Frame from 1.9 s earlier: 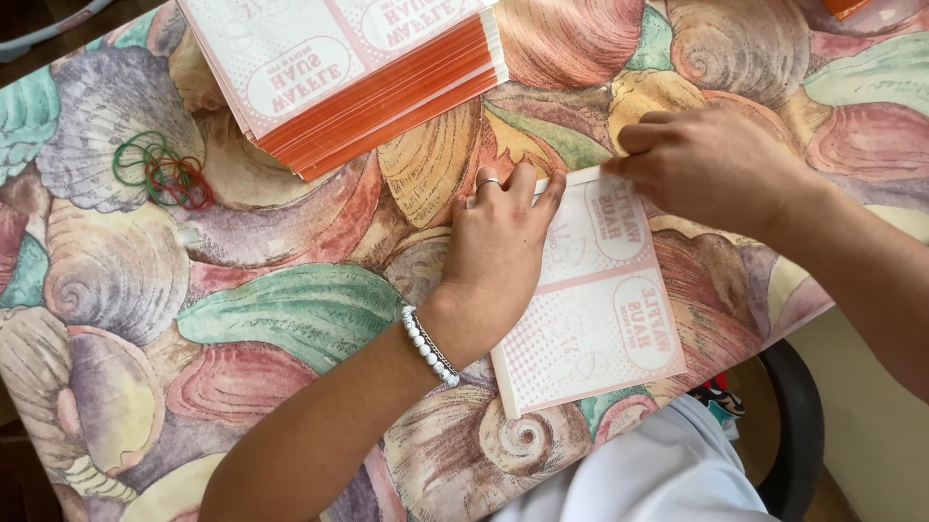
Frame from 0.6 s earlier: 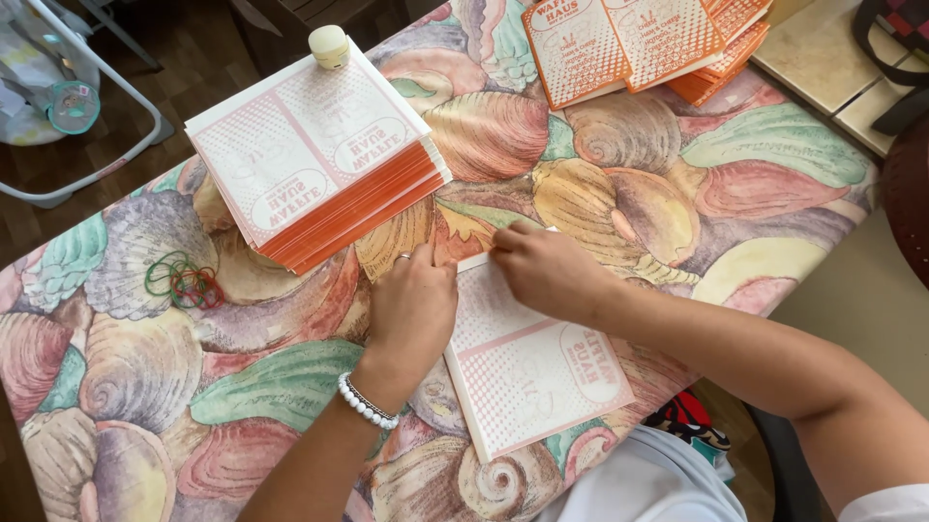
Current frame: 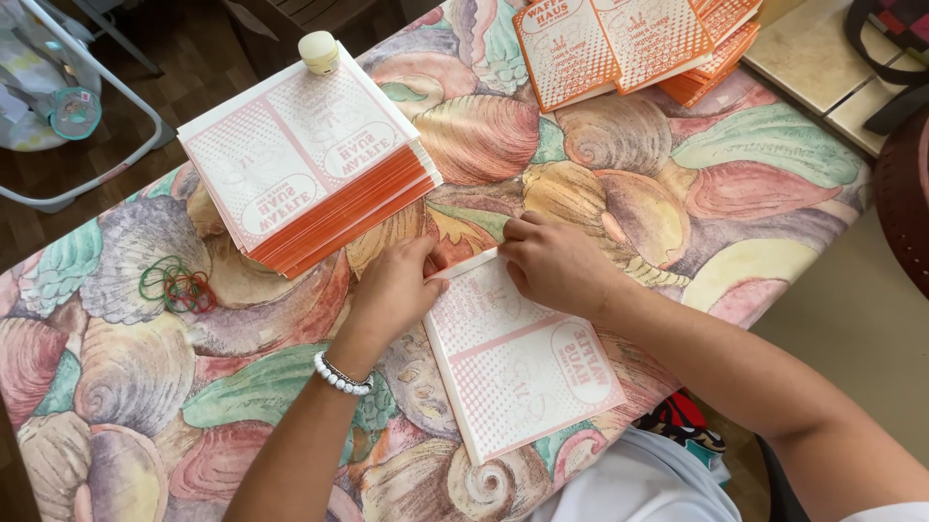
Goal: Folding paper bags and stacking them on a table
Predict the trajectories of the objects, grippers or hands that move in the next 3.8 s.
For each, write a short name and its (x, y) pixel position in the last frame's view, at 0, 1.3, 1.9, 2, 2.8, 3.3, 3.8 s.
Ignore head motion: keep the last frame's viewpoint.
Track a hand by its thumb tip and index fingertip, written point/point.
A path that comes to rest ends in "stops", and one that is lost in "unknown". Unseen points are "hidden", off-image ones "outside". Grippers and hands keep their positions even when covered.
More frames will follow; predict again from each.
orange and white Waffle Haus paper bag: (523, 352) (518, 212) (508, 250) (507, 253) (536, 203) (554, 209) (545, 211)
left hand: (444, 290)/(438, 274) (440, 236)/(446, 223) (420, 229)/(426, 219) (423, 232)/(426, 218) (519, 198)/(473, 124) (507, 196)/(514, 171) (496, 189)/(518, 172)
right hand: (513, 262)/(517, 264) (538, 200)/(548, 183) (555, 213)/(545, 182) (560, 216)/(545, 198) (532, 215)/(538, 163) (541, 216)/(561, 182) (542, 216)/(570, 179)

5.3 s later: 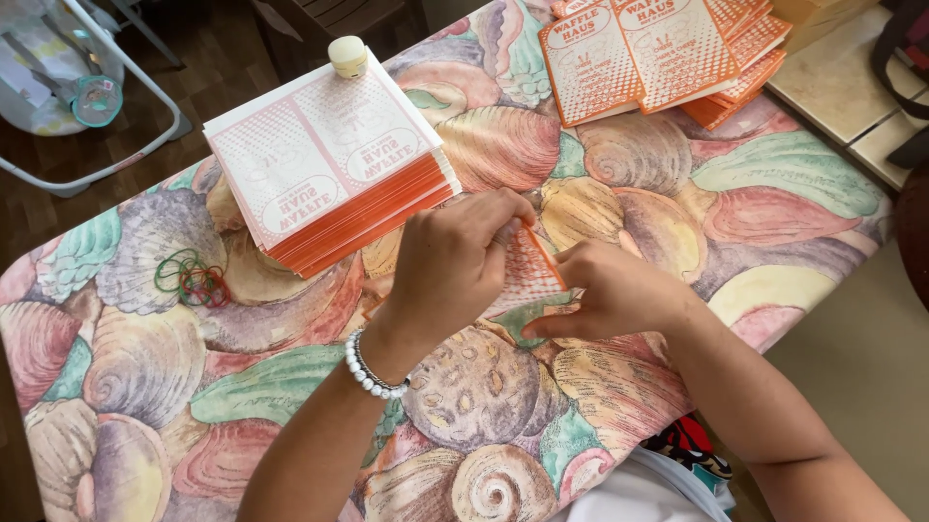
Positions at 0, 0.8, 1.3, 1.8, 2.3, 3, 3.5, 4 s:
orange and white Waffle Haus paper bag: (523, 276) (502, 269) (564, 240) (569, 244) (541, 238) (532, 238) (539, 237) (524, 255)
left hand: (515, 217)/(531, 224) (486, 212)/(504, 219) (514, 206)/(533, 198) (525, 213)/(520, 198) (505, 203)/(502, 192) (501, 205)/(498, 195) (501, 201)/(501, 194) (507, 210)/(506, 213)
right hand: (532, 333)/(556, 314) (532, 291)/(551, 295) (582, 219)/(591, 203) (593, 212)/(606, 199) (593, 226)/(622, 193) (601, 223)/(607, 182) (601, 222)/(613, 198) (567, 277)/(575, 262)

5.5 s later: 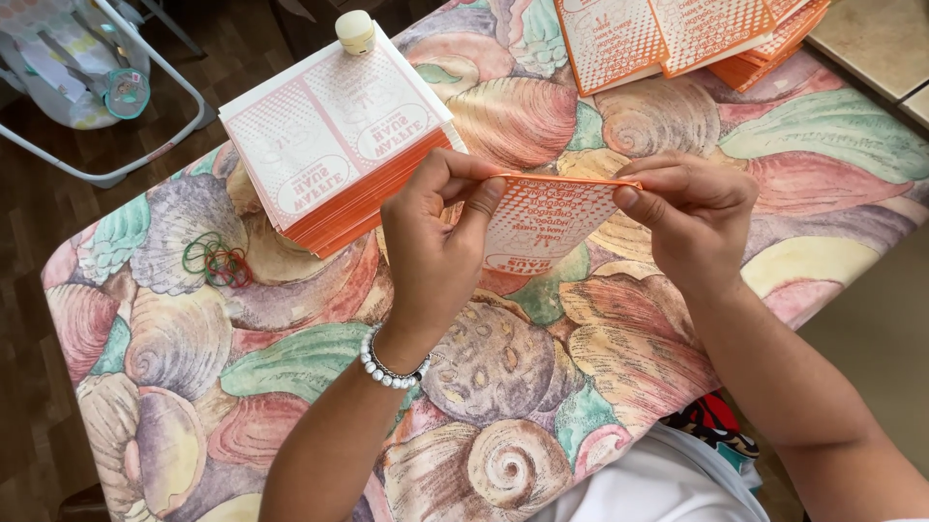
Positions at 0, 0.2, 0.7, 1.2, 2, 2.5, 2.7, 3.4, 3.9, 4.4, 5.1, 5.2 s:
orange and white Waffle Haus paper bag: (549, 220) (545, 232) (534, 225) (518, 223) (543, 224) (555, 213) (578, 245) (578, 198) (591, 230) (582, 245) (592, 243) (592, 244)
left hand: (495, 176)/(494, 180) (495, 179)/(497, 182) (502, 179)/(499, 169) (505, 179)/(507, 177) (502, 185)/(500, 180) (508, 180)/(513, 173) (525, 197)/(530, 193) (509, 198)/(508, 194) (494, 236)/(490, 230) (544, 291)/(545, 247) (544, 293)/(548, 231) (544, 293)/(548, 231)
right hand: (615, 193)/(627, 188) (614, 198)/(625, 194) (605, 196)/(624, 182) (571, 230)/(587, 205) (612, 207)/(619, 167) (621, 208)/(640, 201) (650, 202)/(669, 180) (526, 239)/(549, 244) (568, 280)/(580, 280) (588, 296)/(578, 295) (639, 287)/(624, 285) (638, 288)/(624, 284)

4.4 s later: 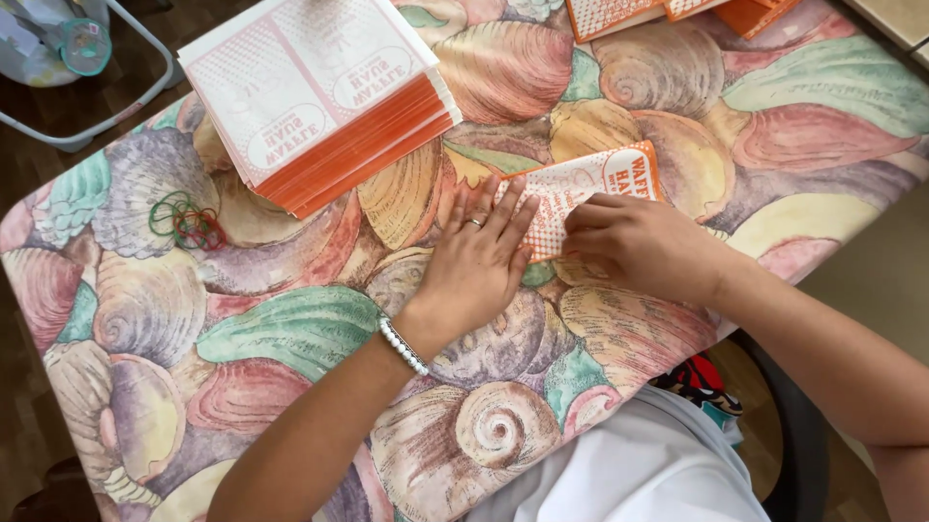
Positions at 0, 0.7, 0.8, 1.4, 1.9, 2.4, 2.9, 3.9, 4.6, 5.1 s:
orange and white Waffle Haus paper bag: (573, 199) (584, 195) (585, 196) (585, 201) (576, 200) (583, 200) (584, 196) (588, 199) (599, 200) (588, 161)
left hand: (533, 248)/(534, 202) (532, 251)/(538, 185) (532, 251)/(538, 184) (537, 254)/(537, 184) (530, 255)/(538, 189) (530, 253)/(535, 187) (531, 252)/(536, 187) (531, 235)/(526, 189) (557, 174)/(546, 172) (523, 145)/(518, 147)
right hand: (579, 253)/(568, 252) (632, 243)/(616, 242) (630, 244)/(616, 241) (649, 249)/(632, 232) (583, 193)/(560, 174) (648, 159)/(639, 148) (637, 250)/(624, 248) (648, 163)/(622, 156) (598, 177)/(598, 116) (685, 129)/(689, 128)

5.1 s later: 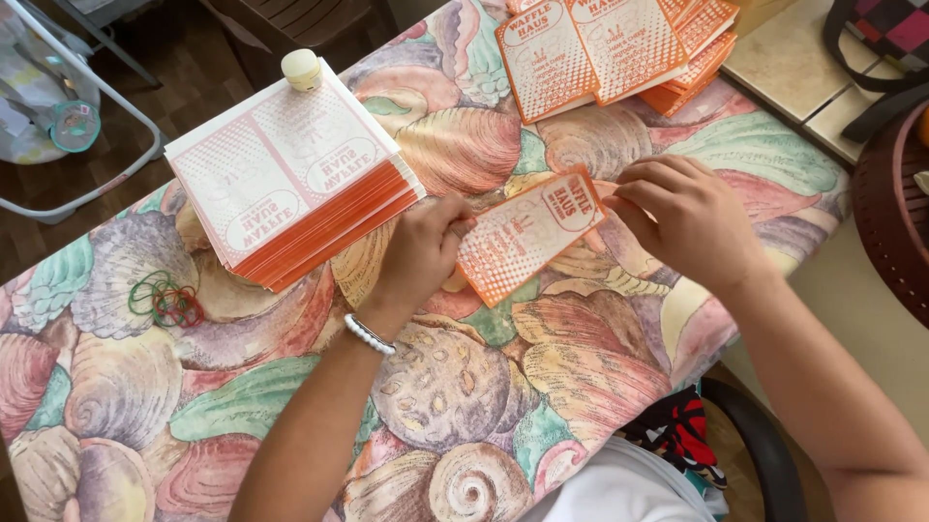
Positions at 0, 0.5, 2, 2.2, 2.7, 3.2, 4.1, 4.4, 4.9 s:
orange and white Waffle Haus paper bag: (530, 235) (560, 250) (538, 23) stops
orange and white Waffle Haus paper bag: (282, 162) (282, 162) (270, 143) (268, 139) (262, 140) (265, 134) (266, 139) stops
left hand: (475, 221)/(471, 222) (490, 231)/(494, 243) (245, 218)/(245, 218) (211, 204)/(169, 179) (211, 211)/(172, 204) (231, 207)/(217, 224) (235, 215)/(177, 200) (242, 223)/(219, 217) (236, 217)/(235, 217)
right hand: (609, 205)/(614, 203) (627, 191)/(595, 203) (276, 201)/(279, 209) (271, 196)/(271, 190) (272, 209)/(277, 195) (272, 172)/(261, 182) (274, 212)/(273, 200) (267, 192)/(282, 193) (265, 200)/(269, 193)

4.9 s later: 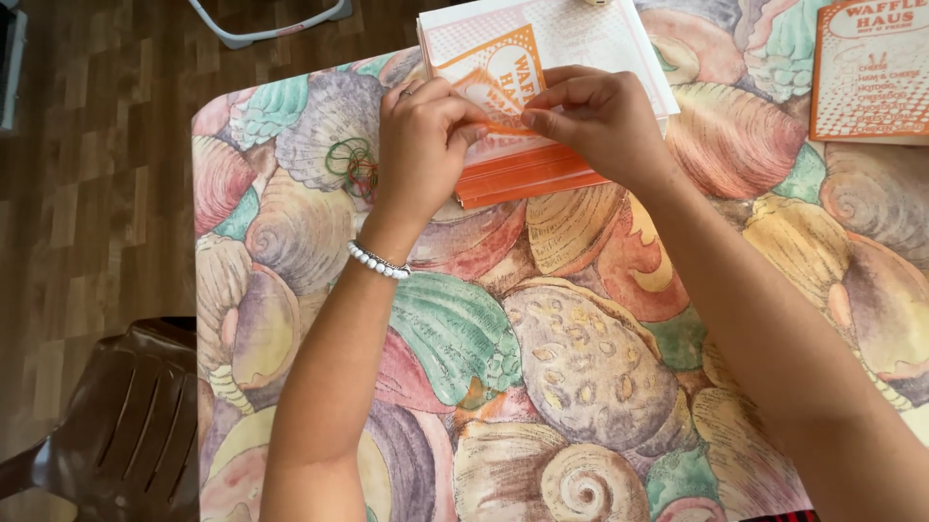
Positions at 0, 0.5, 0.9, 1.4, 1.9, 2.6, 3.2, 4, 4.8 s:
orange and white Waffle Haus paper bag: (544, 55) (546, 57) (530, 57) (566, 20) outside (779, 160) (746, 138) (770, 177) (759, 184)
small cream-colored jar: (595, 1) (595, 1) (595, 1) outside outside outside stops
left hand: (487, 123)/(489, 123) (489, 125)/(487, 115) (472, 108)/(466, 22) (491, 11)/(476, 19) outside (657, 181)/(684, 180) (664, 193)/(641, 188) (659, 181)/(664, 178) (646, 192)/(652, 194)
right hand: (526, 117)/(530, 110) (519, 134)/(522, 121) (517, 118)/(517, 27) outside outside outside/(835, 140) (845, 192)/(870, 173) (820, 209)/(879, 159) (808, 216)/(850, 191)

